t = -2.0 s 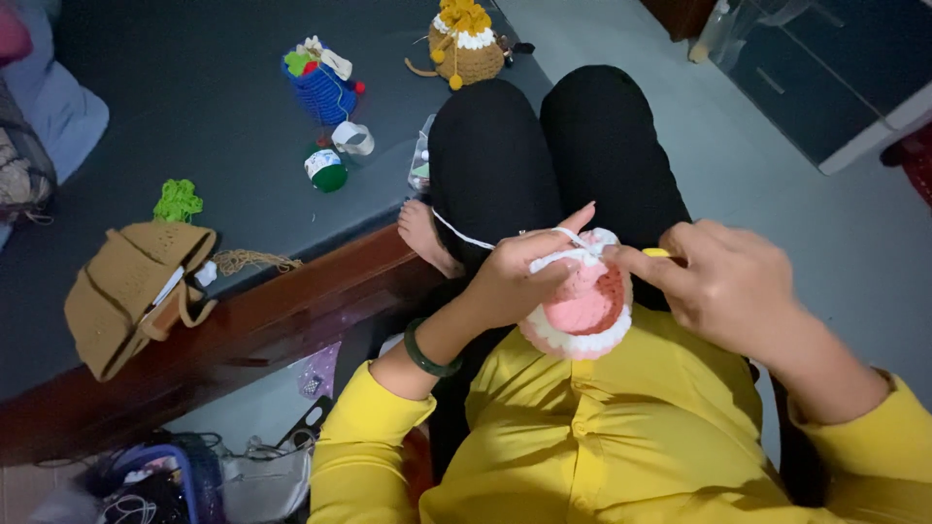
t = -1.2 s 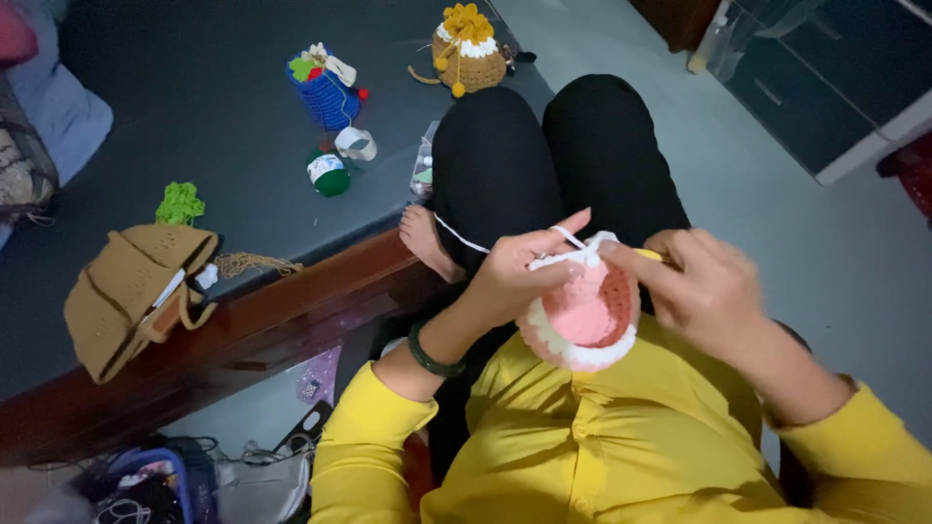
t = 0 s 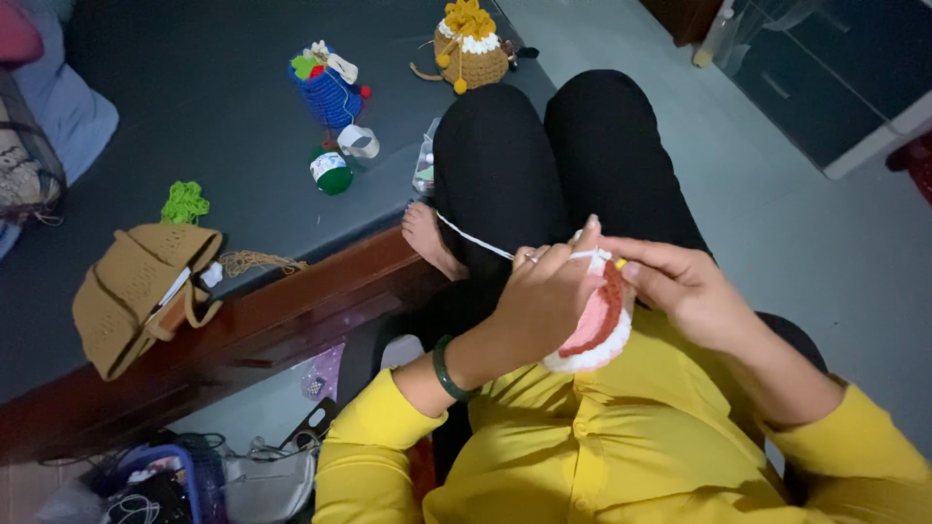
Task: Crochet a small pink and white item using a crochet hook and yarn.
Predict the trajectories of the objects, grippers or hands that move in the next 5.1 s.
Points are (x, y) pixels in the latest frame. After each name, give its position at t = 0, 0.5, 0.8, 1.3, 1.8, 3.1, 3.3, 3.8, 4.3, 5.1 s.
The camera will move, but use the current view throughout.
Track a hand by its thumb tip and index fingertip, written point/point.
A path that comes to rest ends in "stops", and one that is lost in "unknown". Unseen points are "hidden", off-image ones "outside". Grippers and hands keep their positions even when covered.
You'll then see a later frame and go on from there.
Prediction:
pink and white crochet piece: (596, 320) (587, 312) (587, 315) (595, 304) (585, 312) (576, 307) (577, 309) (576, 298) (582, 301) (584, 307)
yellow-handled crochet hook: (622, 263) (654, 257) (652, 271) (643, 271) (633, 270) (645, 257) (629, 272) (616, 265) (618, 270) (620, 278)
left hand: (600, 276)/(598, 222) (583, 278)/(592, 280) (586, 292)/(592, 293) (603, 284)/(589, 272) (588, 290)/(550, 294) (578, 281)/(597, 256) (569, 290)/(606, 272) (583, 273)/(587, 251) (583, 269)/(571, 262) (576, 289)/(575, 292)
right hand: (624, 267)/(590, 236) (656, 268)/(610, 270) (681, 270)/(611, 280) (648, 263)/(610, 258) (644, 271)/(600, 253) (650, 256)/(620, 259) (638, 266)/(613, 269) (628, 270)/(597, 248) (609, 267)/(598, 246) (630, 283)/(610, 262)

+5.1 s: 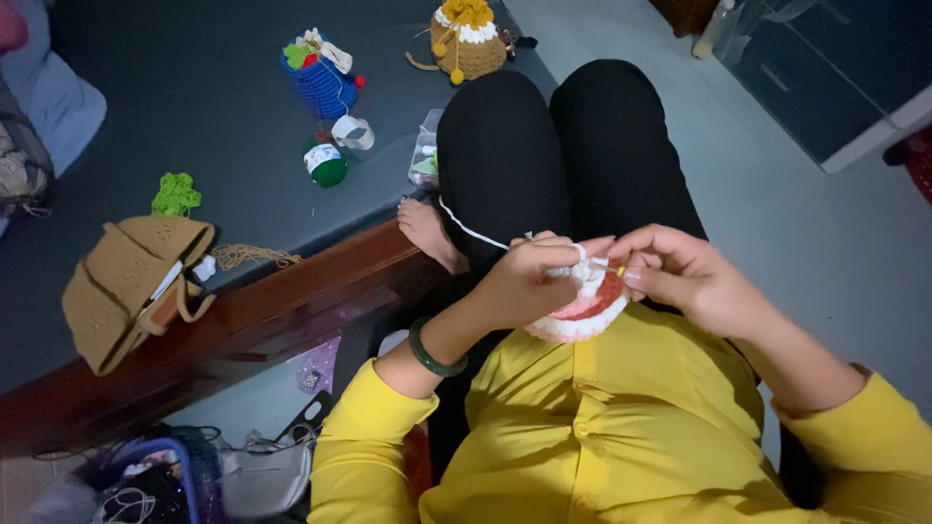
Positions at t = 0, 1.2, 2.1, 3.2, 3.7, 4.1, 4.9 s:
pink and white crochet piece: (582, 300) (577, 279) (583, 279) (566, 297) (575, 295) (563, 291) (573, 284)
yellow-handled crochet hook: (619, 271) (623, 231) (613, 242) (614, 259) (601, 253) (613, 260) (603, 250)
left hand: (574, 281)/(573, 285) (565, 246)/(582, 230) (572, 251)/(581, 204) (576, 281)/(573, 277) (606, 265)/(603, 232) (579, 270)/(583, 264) (581, 259)/(573, 252)
right hand: (629, 276)/(609, 255) (634, 240)/(609, 215) (613, 248)/(594, 229) (613, 264)/(581, 235) (607, 259)/(583, 224) (621, 266)/(591, 249) (606, 253)/(587, 237)

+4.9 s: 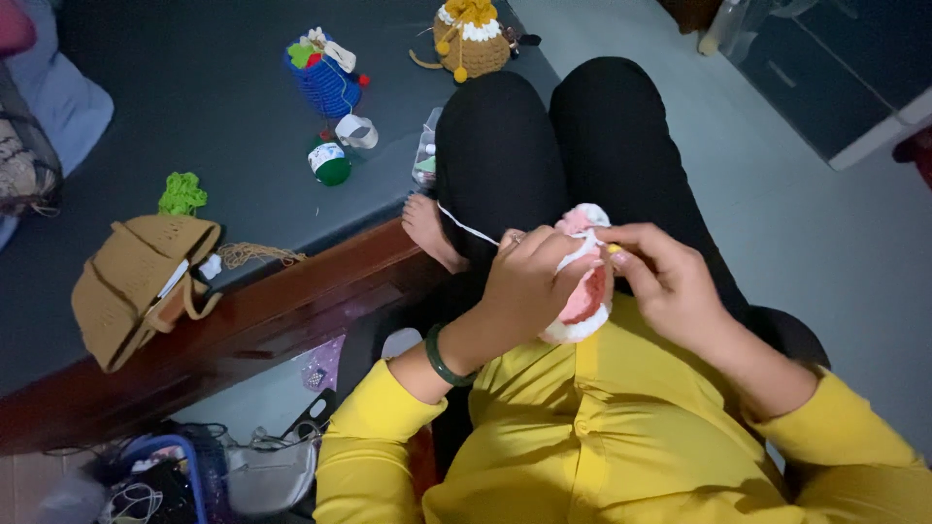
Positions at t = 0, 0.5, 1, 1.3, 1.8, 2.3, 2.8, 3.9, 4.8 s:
pink and white crochet piece: (582, 284) (574, 285) (572, 289) (565, 283) (575, 286) (568, 302) (583, 295) (573, 298) (574, 297)
yellow-handled crochet hook: (613, 249) (654, 257) (630, 257) (616, 256) (612, 244) (624, 270) (609, 260) (633, 280) (612, 248)
left hand: (591, 259)/(583, 251) (582, 268)/(588, 271) (577, 283)/(572, 281) (568, 260)/(561, 228) (585, 256)/(586, 236) (571, 278)/(600, 271) (591, 250)/(592, 228) (570, 292)/(562, 290) (593, 267)/(597, 261)
right hand: (616, 253)/(597, 236) (663, 263)/(605, 259) (623, 258)/(582, 248) (618, 252)/(586, 240) (620, 248)/(605, 233) (626, 270)/(595, 251) (612, 265)/(586, 239) (641, 284)/(618, 278) (642, 255)/(610, 242)

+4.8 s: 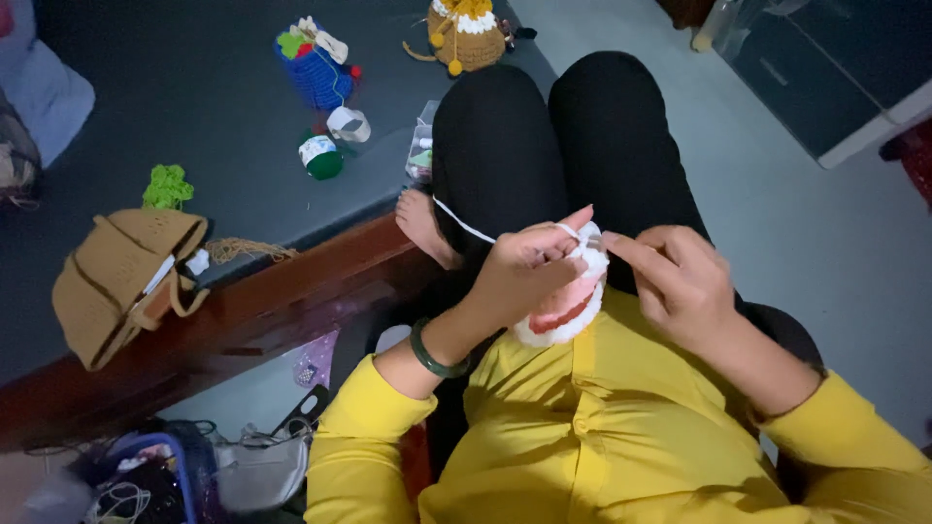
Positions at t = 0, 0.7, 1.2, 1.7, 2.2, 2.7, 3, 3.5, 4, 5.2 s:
pink and white crochet piece: (571, 294) (574, 293) (578, 279) (573, 286) (587, 281) (578, 298) (580, 303) (584, 276) (577, 284) (577, 280)
yellow-handled crochet hook: (609, 245) (623, 245) (633, 246) (648, 253) (614, 244) (658, 256) (642, 254) (616, 250) hidden (647, 264)
left hand: (590, 264)/(594, 258) (592, 275)/(595, 266) (582, 268)/(602, 222) (571, 274)/(592, 262) (587, 255)/(593, 214) (589, 283)/(584, 280) (591, 289)/(561, 298) (591, 258)/(596, 215) (579, 266)/(585, 269) (584, 281)/(586, 273)
right hand: (638, 252)/(607, 238) (631, 273)/(598, 256) (637, 256)/(620, 227) (671, 249)/(620, 249) (621, 248)/(605, 233) (695, 262)/(618, 265) (645, 273)/(597, 246) (629, 260)/(596, 233) (650, 257)/(607, 255) (679, 264)/(611, 266)

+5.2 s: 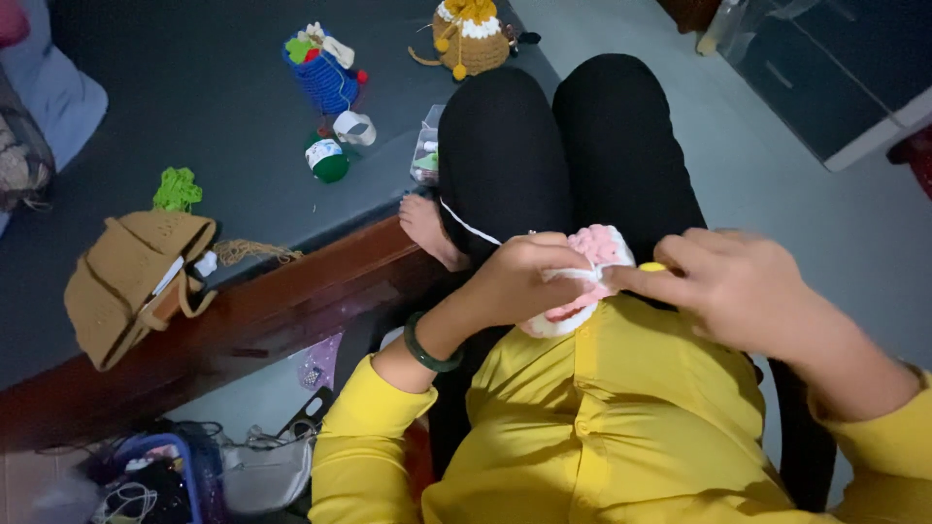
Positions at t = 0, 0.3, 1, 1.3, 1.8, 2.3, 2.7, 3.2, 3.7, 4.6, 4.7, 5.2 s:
pink and white crochet piece: (581, 284) (575, 292) (586, 282) (575, 285) (573, 299) (562, 290) (569, 290) (568, 298) (573, 294) (577, 276) stops
yellow-handled crochet hook: (651, 268) (628, 257) (620, 244) (617, 239) (635, 268) (615, 261) (604, 247) (646, 257) (618, 271) (649, 238) (652, 234) (638, 248)
left hand: (588, 284)/(589, 277) (586, 284)/(578, 284) (615, 258)/(604, 225) (591, 265)/(584, 194) (569, 287)/(586, 277) (580, 265)/(589, 241) (588, 251)/(580, 239) (569, 281)/(553, 283) (580, 281)/(576, 281) (569, 250)/(584, 215) (562, 249)/(580, 248) (568, 257)/(591, 211)
right hand: (683, 267)/(615, 270) (640, 260)/(595, 239) (624, 253)/(594, 232) (619, 243)/(603, 219) (646, 272)/(602, 252) (629, 265)/(590, 249) (600, 259)/(593, 220) (656, 259)/(620, 253) (627, 269)/(593, 248) (652, 244)/(616, 226) (681, 237)/(614, 237) (657, 259)/(607, 242)

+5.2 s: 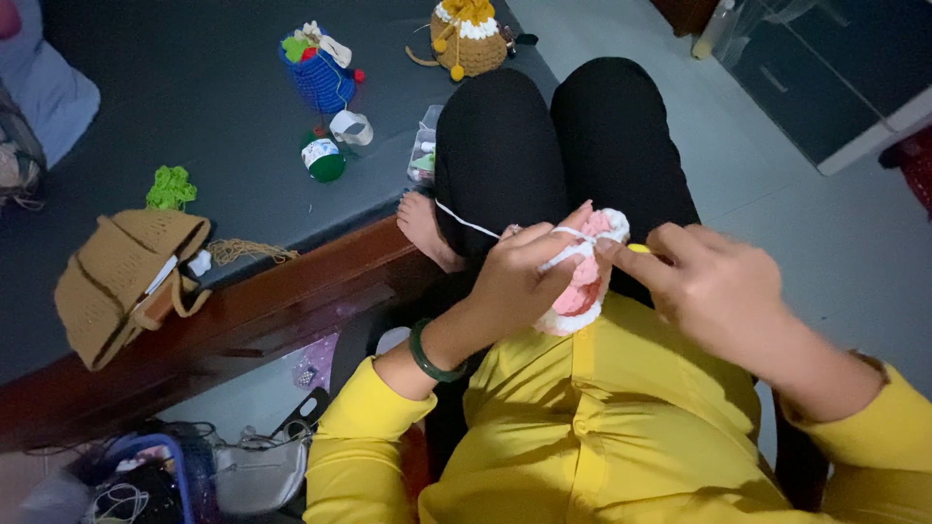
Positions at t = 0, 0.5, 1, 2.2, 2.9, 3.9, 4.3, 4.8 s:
pink and white crochet piece: (581, 277) (572, 290) (570, 294) (577, 280) (572, 284) (571, 283) (577, 303) (572, 301)
yellow-handled crochet hook: (638, 249) (640, 248) hidden (636, 248) hidden (612, 241) (628, 269) (619, 259)
left hand: (568, 257)/(591, 211) (572, 264)/(587, 245) (575, 277)/(579, 280) (582, 263)/(571, 261) (580, 271)/(580, 269) (583, 256)/(580, 198) (569, 282)/(595, 271) (564, 276)/(604, 254)
right hand: (657, 259)/(607, 243) (649, 249)/(601, 244) (631, 271)/(591, 253) (672, 259)/(599, 244) (663, 261)/(607, 259) (607, 249)/(605, 223) (652, 267)/(629, 266) (649, 254)/(625, 255)

